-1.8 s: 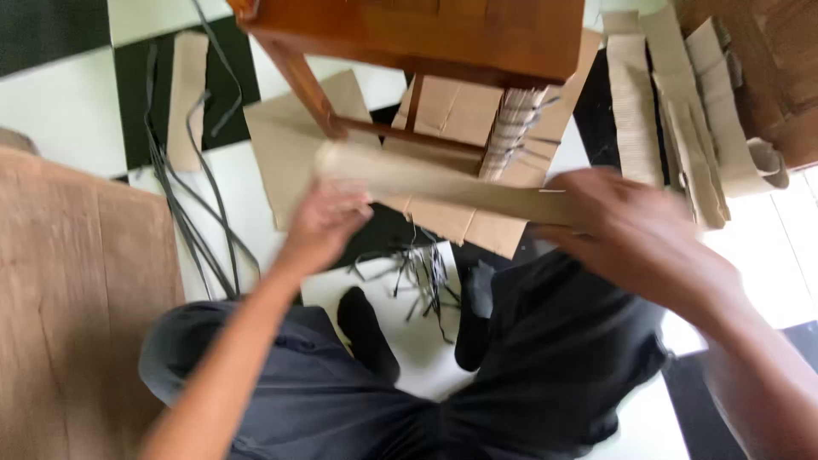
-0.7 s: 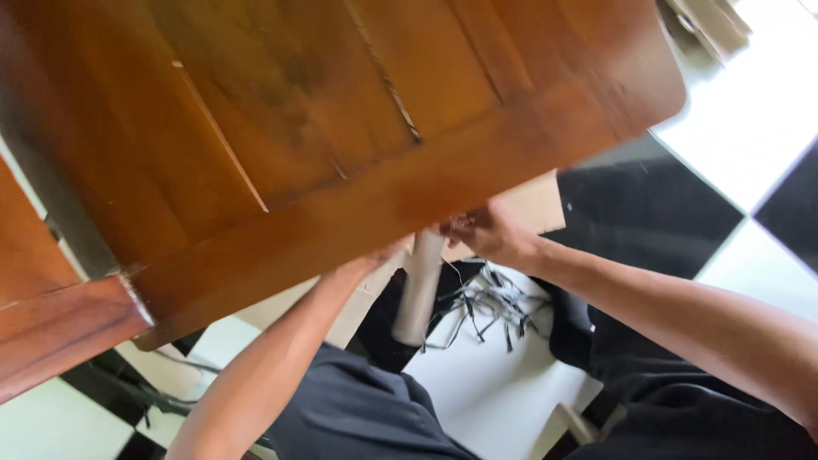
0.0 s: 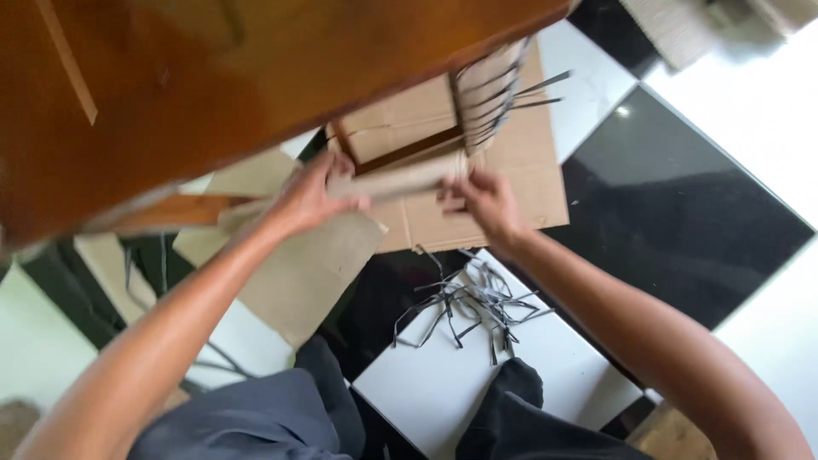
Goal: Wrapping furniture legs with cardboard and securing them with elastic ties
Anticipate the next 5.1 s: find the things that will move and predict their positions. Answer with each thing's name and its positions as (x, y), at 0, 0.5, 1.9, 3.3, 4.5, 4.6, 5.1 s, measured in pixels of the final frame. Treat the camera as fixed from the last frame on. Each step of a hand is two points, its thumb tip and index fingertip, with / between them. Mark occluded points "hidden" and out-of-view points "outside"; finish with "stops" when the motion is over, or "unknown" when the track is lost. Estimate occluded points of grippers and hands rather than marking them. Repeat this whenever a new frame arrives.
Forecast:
long folded cardboard strip: (358, 189) (376, 174) (388, 172) (386, 173) (382, 183) stops
black elastic tie: hidden hidden hidden (484, 264) (406, 203) (408, 208) (425, 231)
left hand: (366, 206)/(349, 171) (379, 186)/(359, 153) (361, 199)/(350, 180) (360, 199)/(349, 183) (380, 204)/(370, 181) (365, 191)/(356, 173) (345, 182)/(343, 169)
right hand: (446, 173)/(445, 182) (468, 151)/(470, 158) (447, 194)/(454, 184) (474, 247)/(476, 235) (433, 211)/(430, 216) (439, 217)/(436, 222) (441, 240)/(440, 250)

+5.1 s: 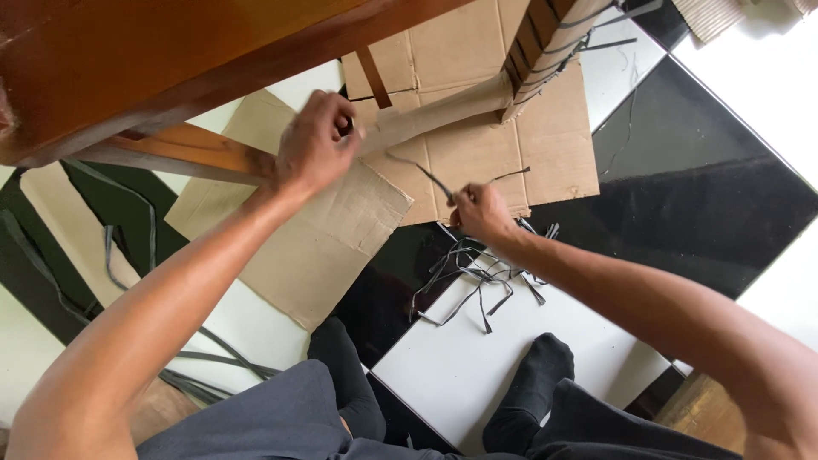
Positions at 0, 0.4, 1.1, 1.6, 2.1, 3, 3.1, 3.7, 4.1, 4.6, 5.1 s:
long folded cardboard strip: (390, 130) (386, 128) (370, 94) stops
black elastic tie: (437, 184) (386, 168) (356, 152) (364, 153) (359, 133) (348, 120) (347, 118) (345, 127) (362, 126) (354, 116) (356, 135)
left hand: (352, 128)/(350, 112) (352, 157)/(351, 138) (342, 129)/(342, 140) (354, 123)/(349, 133) (356, 130)/(343, 130) (355, 122)/(349, 125) (359, 121)/(352, 126) (330, 104)/(327, 115) (367, 125)/(354, 126) (331, 100)/(349, 110) (361, 125)/(356, 139)
right hand: (450, 198)/(448, 211) (394, 175)/(385, 183) (356, 144)/(356, 160) (362, 167)/(359, 179) (352, 88)/(350, 105) (358, 141)/(364, 133) (360, 143)/(366, 133) (362, 126)/(358, 121) (358, 120)/(356, 124) (354, 131)/(355, 146) (371, 127)/(364, 121)

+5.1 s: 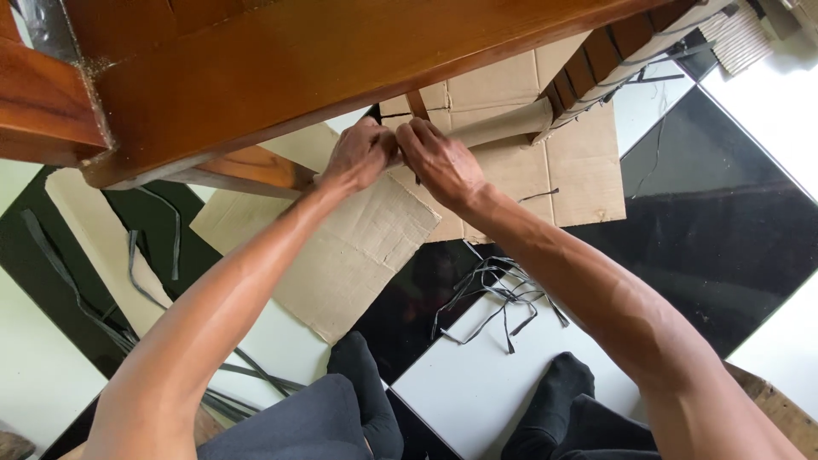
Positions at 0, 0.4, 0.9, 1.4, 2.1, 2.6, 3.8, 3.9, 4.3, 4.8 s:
left hand: (401, 141)/(393, 154) (401, 123)/(394, 142) (396, 110)/(392, 130) (400, 161)/(401, 152) (394, 142)/(399, 136) (385, 139)/(388, 136) (402, 137)/(388, 142) (407, 120)/(397, 134) (392, 155)/(405, 142) (410, 146)/(400, 134)
right hand: (411, 145)/(405, 139) (410, 144)/(417, 141) (428, 192)/(430, 193) (407, 133)/(410, 137) (408, 157)/(409, 153) (409, 164)/(408, 162) (400, 155)/(401, 159) (401, 148)/(400, 157) (408, 154)/(402, 157) (411, 160)/(408, 143)

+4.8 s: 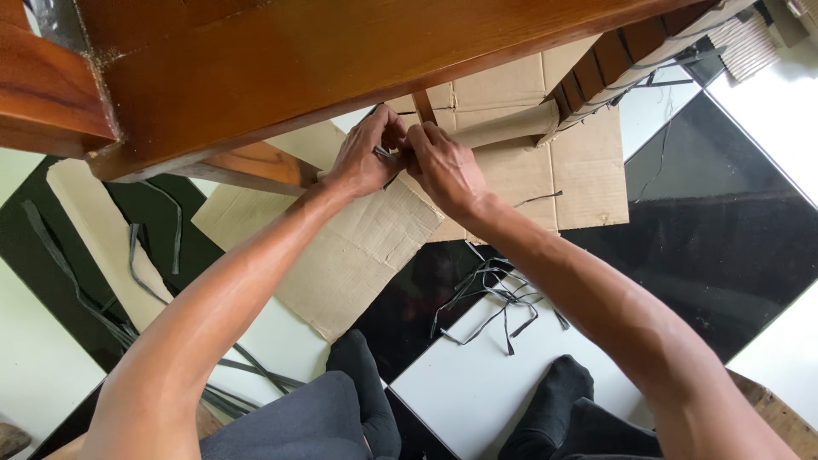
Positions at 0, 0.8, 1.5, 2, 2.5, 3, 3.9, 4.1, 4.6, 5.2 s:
black elastic tie: (394, 153) (411, 164) (408, 163) (438, 169) stops
black elastic tie: (519, 203) (519, 203) (519, 203) (519, 203) (519, 203) (527, 198) (507, 182) (502, 177) (485, 170) (489, 154)
left hand: (413, 149)/(404, 137) (405, 154)/(413, 148) (396, 145)/(396, 142) (373, 149)/(385, 121) (422, 122)/(441, 98) (379, 87)/(370, 101) (382, 95)/(380, 92) (424, 100)/(434, 92) (458, 125)/(440, 128) (468, 118)/(469, 124)
right hand: (415, 162)/(412, 145) (423, 163)/(417, 152) (418, 179)/(421, 176) (514, 213)/(519, 210) (495, 251)/(503, 241) (508, 209)/(507, 213) (498, 185)/(488, 178) (491, 179)/(481, 169) (470, 154)/(462, 150) (468, 164)/(457, 176)

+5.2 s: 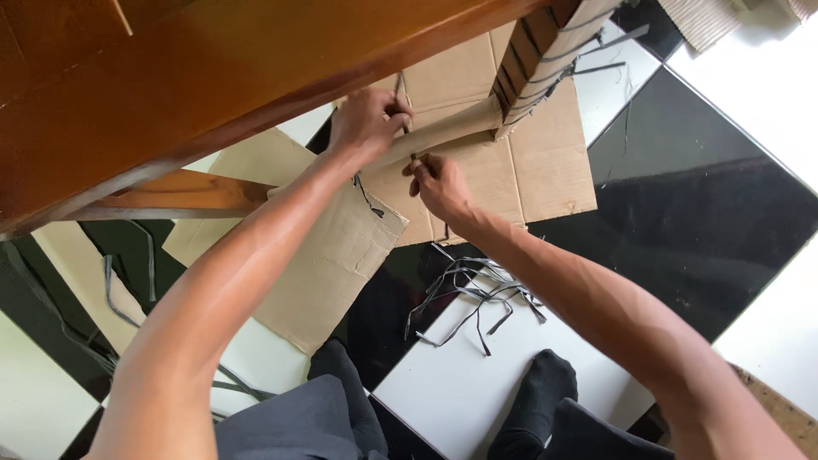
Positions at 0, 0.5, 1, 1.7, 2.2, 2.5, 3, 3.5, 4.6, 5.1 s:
black elastic tie: (413, 156) (407, 134) (405, 132) (401, 137) (404, 140) (407, 140) (406, 136) (413, 130) (407, 124) (403, 127)
left hand: (404, 117)/(407, 123) (393, 141)/(401, 133) (401, 129)/(402, 117) (399, 118)/(391, 100) (400, 113)/(388, 91) (402, 107)/(387, 83) (397, 93)/(385, 93) (408, 141)/(402, 141) (401, 133)/(394, 132) (401, 107)/(393, 122)
right hand: (412, 163)/(404, 177) (409, 80)/(415, 104) (396, 61)/(396, 73) (428, 174)/(422, 155) (401, 153)/(412, 138) (400, 158)/(406, 151) (408, 160)/(409, 171) (419, 130)/(422, 141) (412, 122)/(406, 120) (394, 130)/(400, 134)

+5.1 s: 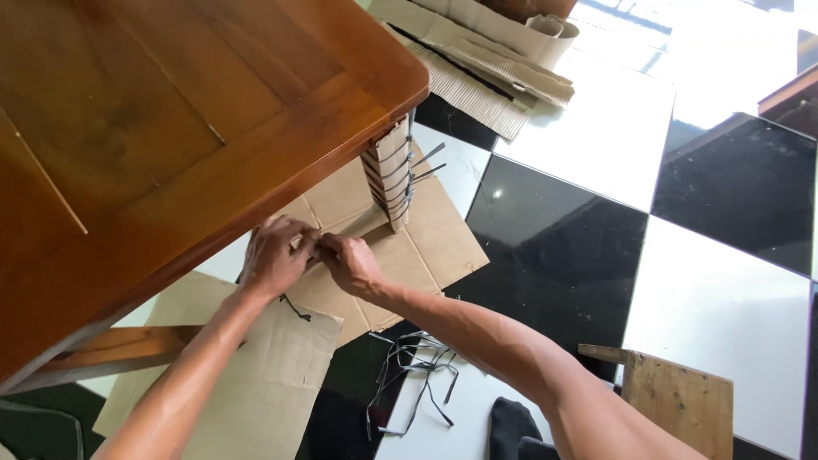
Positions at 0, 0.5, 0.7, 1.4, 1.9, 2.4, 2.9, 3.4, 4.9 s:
black elastic tie: (316, 249) (313, 250) (323, 265) (323, 248) (326, 243) (324, 242) (321, 233) (321, 237) (319, 244)
left hand: (314, 235)/(311, 247) (319, 257)/(310, 258) (313, 250)/(307, 265) (308, 230)/(308, 248) (313, 224)/(316, 220) (314, 230)/(316, 223) (326, 244)/(327, 236) (326, 241)/(327, 236) (316, 248)/(315, 246)
right hand: (314, 253)/(320, 254) (326, 262)/(320, 250) (325, 255)/(326, 248) (331, 258)/(341, 258) (338, 263)/(346, 267) (343, 258)/(347, 258) (323, 237)/(323, 230) (325, 240)/(327, 236) (320, 240)/(315, 240)

